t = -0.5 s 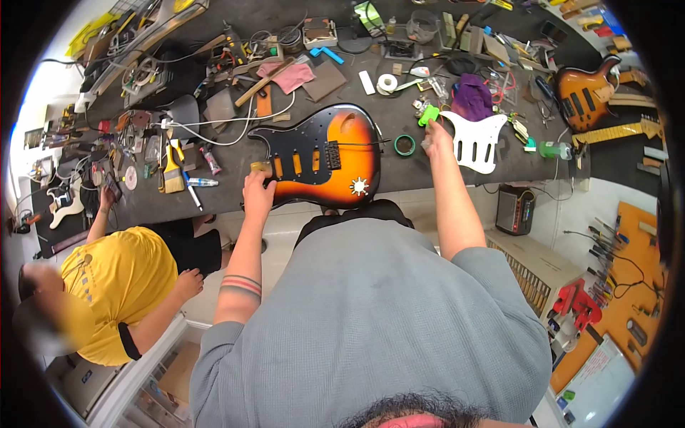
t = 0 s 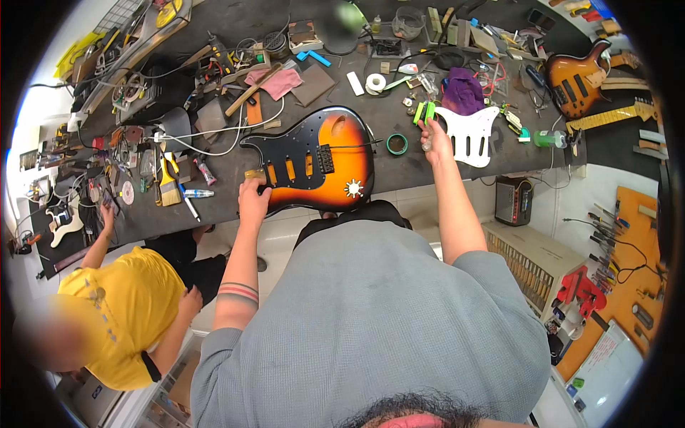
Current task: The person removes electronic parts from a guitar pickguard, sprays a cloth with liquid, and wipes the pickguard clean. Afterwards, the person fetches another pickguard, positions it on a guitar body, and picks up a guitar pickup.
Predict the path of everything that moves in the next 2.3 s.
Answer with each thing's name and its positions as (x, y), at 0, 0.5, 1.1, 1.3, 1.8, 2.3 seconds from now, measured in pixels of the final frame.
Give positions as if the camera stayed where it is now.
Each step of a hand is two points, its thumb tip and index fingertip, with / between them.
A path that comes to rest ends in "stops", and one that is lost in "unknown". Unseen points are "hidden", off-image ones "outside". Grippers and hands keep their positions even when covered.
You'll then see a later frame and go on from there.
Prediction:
green guitar pickup with red wire: (430, 111) (429, 113) (437, 111) (454, 107) (475, 93) (380, 126)
green and black guitar pickup: (420, 112) (421, 112) (431, 108) stops
left hand: (268, 190)/(263, 183) (342, 135)/(342, 130) (423, 115)/(425, 103) (424, 115)/(425, 103) (425, 115)/(425, 103) (377, 126)/(377, 120)
right hand: (428, 118)/(424, 119) (429, 118)/(426, 121) (439, 117)/(434, 120) (456, 116)/(451, 118) (478, 105)/(473, 105) (387, 142)/(389, 141)

